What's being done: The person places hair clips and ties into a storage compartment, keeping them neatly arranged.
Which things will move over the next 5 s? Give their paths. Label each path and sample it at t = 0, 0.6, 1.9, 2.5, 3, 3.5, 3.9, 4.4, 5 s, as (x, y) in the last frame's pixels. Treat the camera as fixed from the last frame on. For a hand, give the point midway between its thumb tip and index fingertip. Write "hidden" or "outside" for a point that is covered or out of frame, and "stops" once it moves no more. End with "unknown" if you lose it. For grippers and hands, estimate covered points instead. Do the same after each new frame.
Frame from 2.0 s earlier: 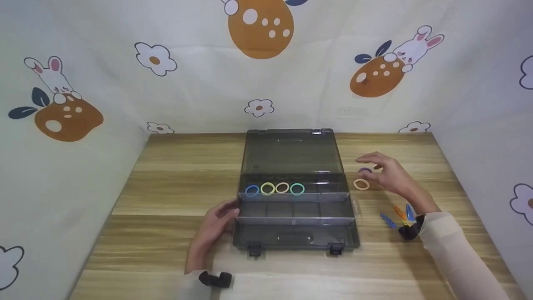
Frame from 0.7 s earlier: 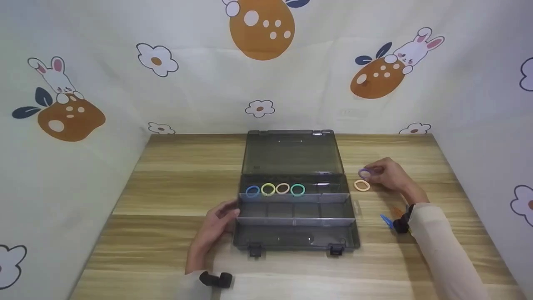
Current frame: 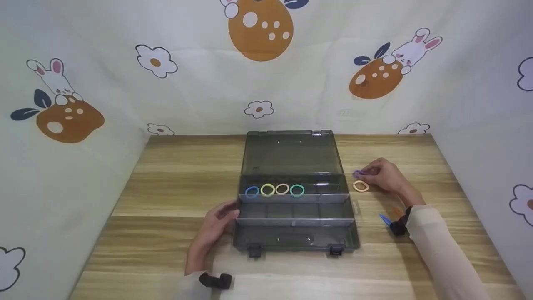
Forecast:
purple hair tie: (361, 173) (353, 164) (317, 185) (313, 192) stops
right hand: (358, 177) (349, 168) (313, 189) (310, 191) (319, 183) (337, 184) (350, 184) (356, 187) (354, 190)

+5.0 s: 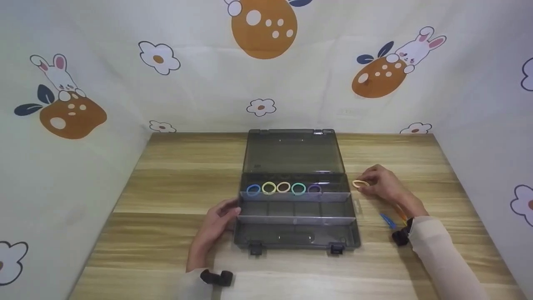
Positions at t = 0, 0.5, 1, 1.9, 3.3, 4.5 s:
peach hair tie: (361, 183) (360, 179) (346, 172) (333, 183) (331, 188) (331, 188)
right hand: (355, 189) (356, 183) (343, 176) (328, 187) (390, 193) (418, 213)

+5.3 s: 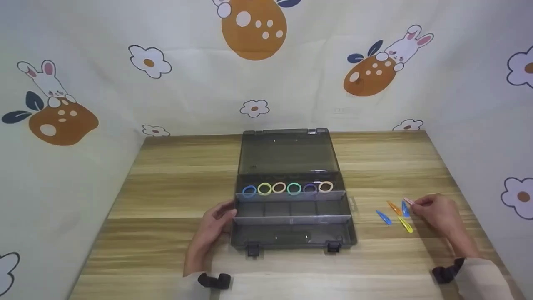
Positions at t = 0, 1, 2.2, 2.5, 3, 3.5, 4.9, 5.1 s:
pink hair clip: (410, 203) (356, 177) (269, 172) (253, 177) (245, 200) (243, 204) (250, 210) (250, 210)
right hand: (410, 210) (357, 182) (270, 176) (255, 181) (248, 202) (245, 207) (279, 188) (293, 190)

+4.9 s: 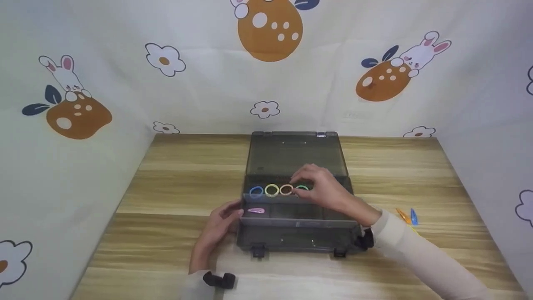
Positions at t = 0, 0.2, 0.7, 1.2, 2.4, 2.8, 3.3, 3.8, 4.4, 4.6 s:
blue hair clip: (414, 217) (414, 217) (414, 217) hidden (415, 214) (416, 213) (413, 213) (399, 197) (358, 188) (346, 185)
right hand: (288, 190) (301, 193) (334, 195) (377, 198) (414, 221) (414, 220) (411, 220) (397, 203) (359, 192) (347, 190)

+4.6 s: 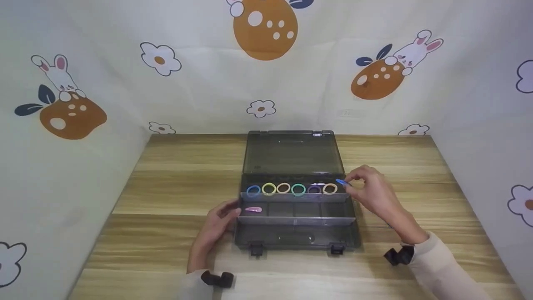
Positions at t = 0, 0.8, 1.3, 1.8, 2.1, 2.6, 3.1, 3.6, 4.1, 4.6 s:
blue hair clip: (342, 182) (298, 189) (274, 191) (266, 197) (266, 201) (269, 207) stops
right hand: (343, 187) (296, 193) (275, 194) (266, 200) (266, 203) (268, 209) (268, 206) (285, 194) (321, 194) (359, 198)

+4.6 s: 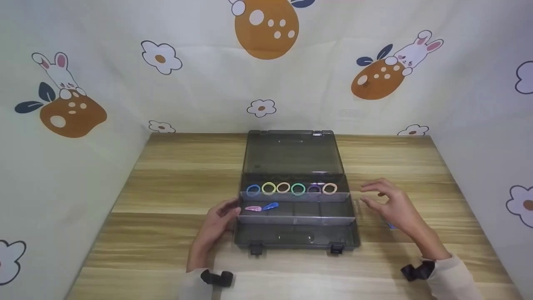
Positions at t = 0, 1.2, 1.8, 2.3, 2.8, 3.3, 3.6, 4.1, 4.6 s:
orange hair clip: hidden (398, 210) (398, 208) (388, 199) (362, 191) (335, 187) (320, 195) (303, 193) (291, 189)
right hand: (358, 197) (397, 219) (400, 217) (388, 205) (363, 196) (338, 194) (323, 200) (304, 196) (292, 193)

